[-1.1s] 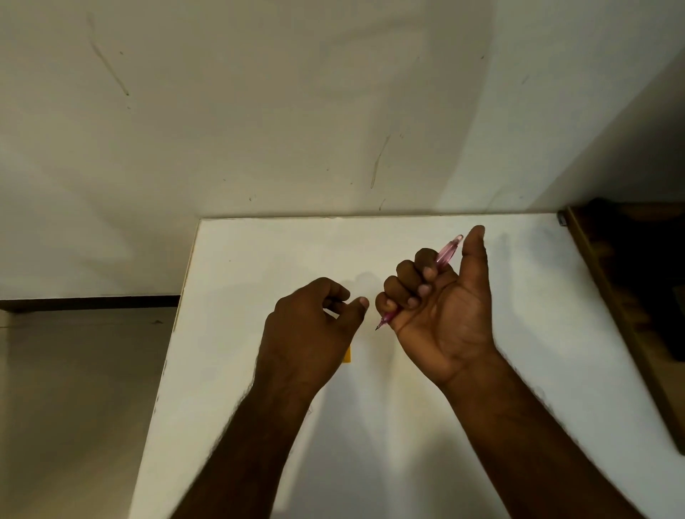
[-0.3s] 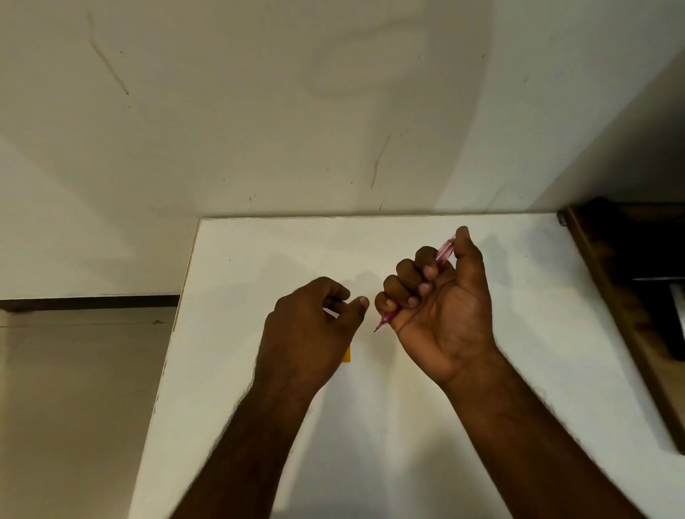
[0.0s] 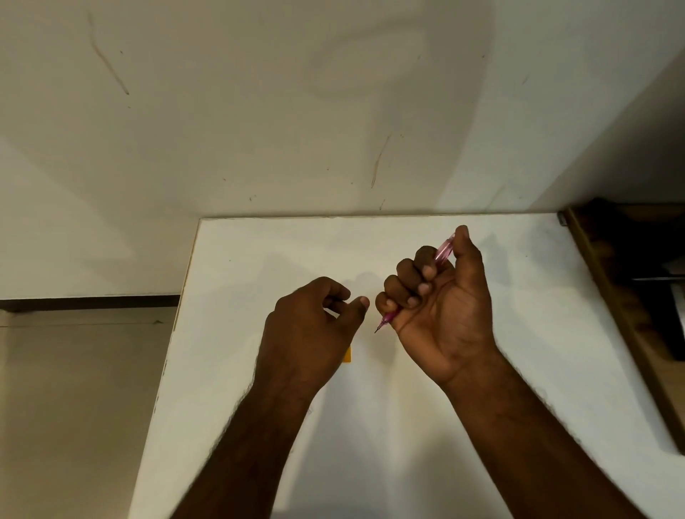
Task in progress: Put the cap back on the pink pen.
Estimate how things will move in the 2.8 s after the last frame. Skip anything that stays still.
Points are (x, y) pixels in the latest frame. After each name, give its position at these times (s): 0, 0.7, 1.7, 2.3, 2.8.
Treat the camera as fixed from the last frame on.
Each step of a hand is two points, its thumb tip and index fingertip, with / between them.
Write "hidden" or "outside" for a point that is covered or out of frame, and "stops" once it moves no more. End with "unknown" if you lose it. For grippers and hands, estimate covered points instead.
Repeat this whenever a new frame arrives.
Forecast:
left hand: (363, 294)/(348, 296) (364, 295)/(348, 296) (376, 325)/(352, 300) (343, 320)/(346, 304) (351, 335)/(346, 308)
right hand: (453, 229)/(427, 279) (461, 232)/(434, 279) (474, 238)/(450, 276) (484, 236)/(442, 271) (420, 255)/(392, 253)

